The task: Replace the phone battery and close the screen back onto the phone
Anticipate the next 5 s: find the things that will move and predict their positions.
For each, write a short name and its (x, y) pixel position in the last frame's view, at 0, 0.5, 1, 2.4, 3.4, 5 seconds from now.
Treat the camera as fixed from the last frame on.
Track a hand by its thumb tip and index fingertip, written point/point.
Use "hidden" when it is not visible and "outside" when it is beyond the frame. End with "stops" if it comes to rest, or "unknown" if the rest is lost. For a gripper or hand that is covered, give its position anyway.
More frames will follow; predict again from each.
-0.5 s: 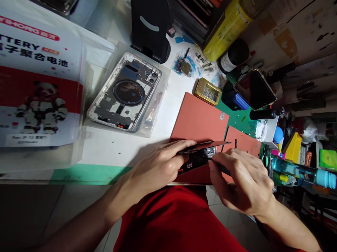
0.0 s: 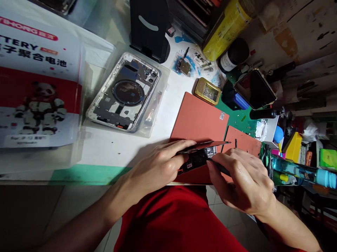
gray precision screwdriver: (221, 167) (220, 166) (219, 166) (233, 163) (224, 163) (267, 177)
right hand: (213, 164)/(210, 164) (211, 164)/(209, 163) (210, 162)/(210, 161) (228, 158)/(228, 157) (219, 164)/(216, 155) (259, 178)/(270, 176)

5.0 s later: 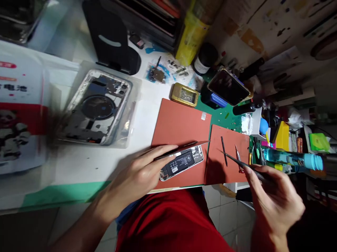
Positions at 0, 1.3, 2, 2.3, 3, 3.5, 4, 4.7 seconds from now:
gray precision screwdriver: (252, 170) (226, 154) stops
small metal cover plate: (204, 116) (204, 116) (204, 116) (203, 115) (201, 131) (199, 146) (197, 149) (195, 149)
left hand: (155, 159)/(178, 156) (155, 164)/(179, 158) (153, 160)/(176, 156) (152, 160)/(175, 157) (157, 159)/(181, 155) (159, 158)/(183, 154) stops
right hand: (244, 172)/(253, 169) (211, 149)/(205, 144) (217, 129)/(213, 129) (204, 118)/(201, 115) (211, 151)/(209, 152) (205, 148)/(196, 150) (205, 148)/(193, 149) (205, 149)/(192, 150)

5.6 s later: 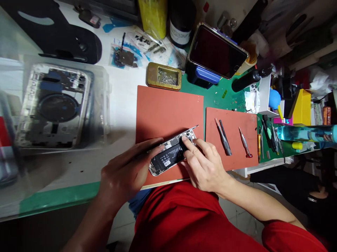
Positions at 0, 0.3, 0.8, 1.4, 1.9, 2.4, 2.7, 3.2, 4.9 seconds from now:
opened phone with raised screen: (171, 153) (171, 152) (171, 153) (174, 153) (175, 153) (179, 149) (177, 149) (171, 150) (171, 149)
left hand: (144, 155)/(166, 148) (143, 156)/(165, 147) (143, 156)/(164, 148) (144, 155)/(165, 146) (144, 155)/(162, 147) (163, 155)/(179, 147) (169, 155)/(179, 144) (173, 165)/(187, 154) (178, 162)/(186, 149)
right hand: (187, 161)/(181, 155) (184, 163)/(184, 154) (189, 159)/(184, 155) (236, 150)/(235, 145) (200, 129)/(190, 126) (196, 127)/(187, 127) (207, 140)/(201, 141) (190, 156)/(186, 148) (198, 151)/(195, 142)

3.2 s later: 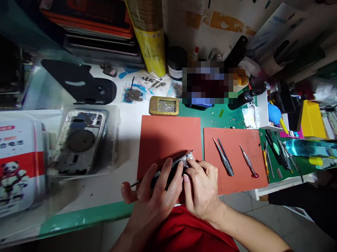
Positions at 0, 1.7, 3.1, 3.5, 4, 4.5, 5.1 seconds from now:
right hand: (189, 178)/(184, 171) (196, 174)/(192, 164) (192, 166)/(186, 158) (190, 167)/(185, 159) unknown

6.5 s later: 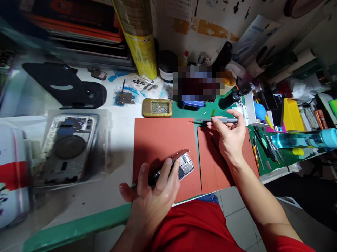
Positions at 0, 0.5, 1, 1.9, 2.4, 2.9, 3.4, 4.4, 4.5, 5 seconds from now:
gray precision screwdriver: (219, 120) (213, 168) (209, 170) (209, 172) (211, 172) (218, 161) (213, 154) (200, 164) (194, 166) (184, 165)
left hand: (175, 182)/(187, 169) (180, 181)/(183, 166) (177, 177)/(180, 163) (176, 177)/(180, 162) (175, 180)/(183, 166) (176, 176)/(180, 162) (179, 176)/(180, 162) (176, 178)/(180, 168) (175, 179)/(179, 170) (172, 180)/(176, 176)
right hand: (214, 117)/(229, 113) (212, 169)/(220, 156) (207, 173)/(217, 158) (206, 174)/(216, 158) (207, 174)/(217, 159) (208, 161)/(225, 152) (202, 151)/(217, 145) (191, 162)/(196, 158) (188, 167)/(188, 161) (184, 166)/(179, 165)

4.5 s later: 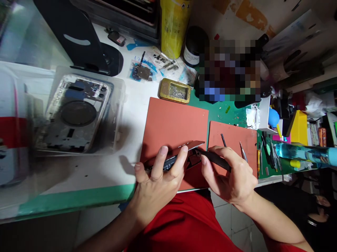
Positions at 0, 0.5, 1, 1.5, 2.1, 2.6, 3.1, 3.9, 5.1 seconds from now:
gray precision screwdriver: (215, 158) (206, 155) (206, 154) (205, 154) (263, 142) (233, 121) (237, 125) (221, 162) (224, 165)
left hand: (180, 167)/(186, 160) (178, 168)/(182, 164) (178, 168)/(183, 166) (178, 168)/(181, 167) (180, 165)/(190, 155) (175, 168)/(191, 157) (181, 173)/(193, 161) (183, 165)/(190, 152) (182, 165)/(191, 153)
right hand: (203, 158)/(209, 151) (203, 156)/(200, 154) (202, 158)/(200, 153) (202, 155)/(199, 151) (264, 141)/(273, 135) (234, 118)/(241, 118) (239, 122)/(246, 121) (220, 162)/(228, 153) (221, 167)/(229, 156)

